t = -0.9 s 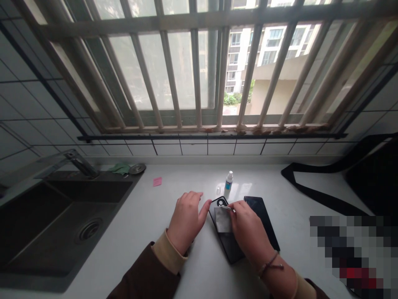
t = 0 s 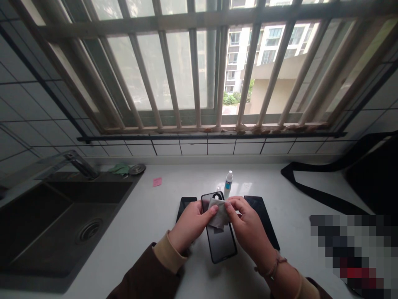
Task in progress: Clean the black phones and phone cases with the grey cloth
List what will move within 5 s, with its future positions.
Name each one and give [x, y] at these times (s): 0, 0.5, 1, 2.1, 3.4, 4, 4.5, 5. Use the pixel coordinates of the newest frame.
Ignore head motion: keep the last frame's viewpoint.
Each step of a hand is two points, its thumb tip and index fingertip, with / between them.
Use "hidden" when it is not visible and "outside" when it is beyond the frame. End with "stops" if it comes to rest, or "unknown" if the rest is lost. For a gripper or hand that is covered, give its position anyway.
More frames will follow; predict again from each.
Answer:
black-rimmed translucent phone case: [219, 228] [209, 214] [216, 213] [216, 214] [219, 219] [216, 226] stops
left hand: [220, 207]/[222, 207] [203, 198]/[201, 185] [221, 208]/[221, 211] [216, 201]/[221, 201] [216, 201]/[220, 215] [215, 200]/[215, 216] stops
right hand: [226, 203]/[223, 210] [234, 200]/[228, 208] [225, 205]/[220, 212] [225, 204]/[224, 208] [226, 201]/[228, 201] [223, 202]/[221, 207] [220, 205]/[221, 214] [219, 207]/[219, 216]

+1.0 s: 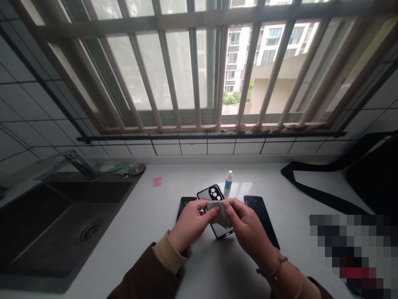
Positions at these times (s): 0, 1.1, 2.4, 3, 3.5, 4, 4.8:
grey cloth: [218, 213] [215, 207] [219, 210] [217, 213] [216, 212] [216, 213] [235, 197]
black-rimmed translucent phone case: [216, 213] [215, 214] [219, 218] [216, 226] [215, 225] [214, 225] [206, 212]
left hand: [221, 208]/[221, 211] [216, 201]/[220, 201] [216, 201]/[220, 214] [215, 200]/[215, 216] [213, 199]/[214, 214] [215, 200]/[215, 214] [206, 198]/[211, 197]
right hand: [224, 205]/[220, 211] [225, 204]/[224, 208] [226, 201]/[228, 201] [223, 202]/[221, 207] [220, 205]/[221, 214] [219, 207]/[219, 216] [238, 193]/[232, 192]

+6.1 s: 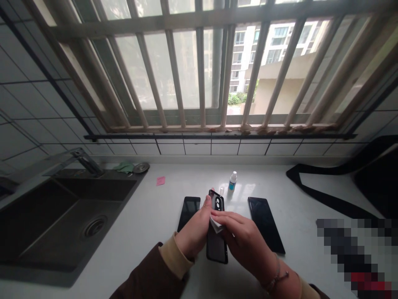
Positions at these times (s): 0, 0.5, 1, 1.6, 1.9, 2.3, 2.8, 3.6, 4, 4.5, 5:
grey cloth: [216, 223] [212, 244] [238, 198] [226, 207] [223, 211] [209, 243] [245, 194] [206, 234] [242, 198] [222, 206] [223, 213]
black-rimmed translucent phone case: hidden [207, 215] [214, 230] [219, 243] [219, 238] [209, 218] [213, 225] [200, 208] [214, 219] [219, 228] [215, 224]
right hand: [220, 226]/[210, 221] [213, 247]/[203, 246] [238, 200]/[232, 197] [229, 211]/[220, 206] [226, 214]/[216, 211] [212, 242]/[202, 244] [245, 199]/[239, 193] [213, 239]/[201, 236] [245, 195]/[238, 192] [231, 212]/[218, 203] [229, 209]/[221, 209]

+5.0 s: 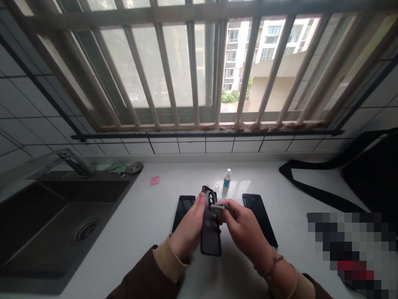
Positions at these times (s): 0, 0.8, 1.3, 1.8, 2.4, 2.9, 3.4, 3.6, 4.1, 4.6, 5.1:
grey cloth: [218, 211] [219, 208] [226, 208] [219, 208] [226, 207] [216, 209] [208, 233] [209, 236] [207, 217] [208, 231] [237, 195]
black-rimmed translucent phone case: [210, 222] [215, 227] [210, 222] [214, 229] [211, 223] [210, 223] [198, 209] [201, 211] [206, 215] [203, 211] [213, 243]
left hand: [205, 193]/[213, 194] [211, 197]/[219, 199] [206, 194]/[213, 198] [212, 198]/[217, 198] [208, 193]/[213, 195] [208, 194]/[212, 192] [193, 187]/[199, 189] [196, 189]/[202, 192] [199, 188]/[208, 191] [195, 186]/[208, 197] [221, 212]/[230, 218]
right hand: [224, 207]/[216, 207] [226, 210]/[216, 207] [227, 201]/[223, 202] [225, 206]/[217, 201] [227, 202]/[223, 206] [222, 210]/[213, 207] [212, 233]/[205, 237] [207, 240]/[201, 246] [216, 220]/[203, 213] [210, 230]/[204, 234] [239, 196]/[231, 191]

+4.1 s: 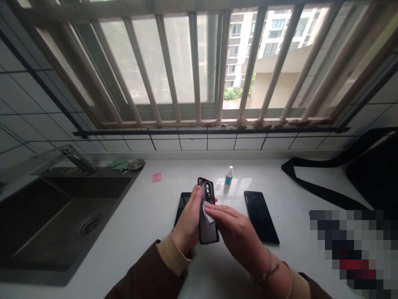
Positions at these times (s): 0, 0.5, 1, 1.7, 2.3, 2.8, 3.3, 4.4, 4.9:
grey cloth: [208, 213] [210, 227] [239, 192] [234, 195] [221, 200] [214, 209] [213, 216] [212, 216] [207, 217]
black-rimmed translucent phone case: [208, 211] [204, 208] [215, 239] [209, 227] [210, 219] [200, 207] [184, 200] [197, 204] [199, 203]
left hand: [200, 185]/[209, 188] [196, 183]/[209, 193] [222, 209]/[231, 215] [215, 199]/[217, 204] [206, 192]/[210, 197] [191, 185]/[208, 187] [166, 185]/[182, 182] [190, 188]/[202, 178] [202, 208]/[206, 178]
right hand: [218, 217]/[205, 210] [212, 226]/[206, 230] [241, 193]/[233, 188] [235, 197]/[228, 190] [226, 206]/[219, 192] [215, 212]/[208, 203] [215, 209]/[208, 207] [220, 219]/[209, 214] [216, 219]/[205, 217]

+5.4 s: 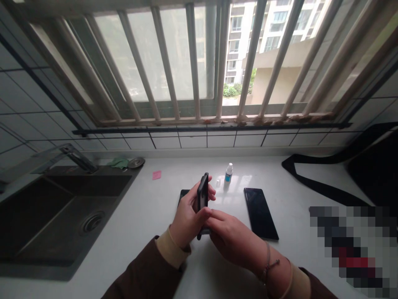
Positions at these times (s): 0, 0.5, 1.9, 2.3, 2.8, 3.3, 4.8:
grey cloth: [206, 231] [208, 229] [217, 198] [198, 231] [232, 189] [204, 213] [222, 195]
black-rimmed translucent phone case: [203, 203] [196, 202] [210, 220] [194, 204] [210, 221] hidden [204, 233]
left hand: [210, 210]/[211, 180] [205, 187]/[198, 184] [207, 188]/[215, 181] [183, 179]/[192, 177] [208, 188]/[214, 182] unknown
right hand: [214, 231]/[201, 234] [210, 225]/[206, 232] [226, 205]/[212, 192] [210, 240]/[190, 234] [235, 195]/[231, 183] [213, 222]/[198, 210] [230, 202]/[219, 193]

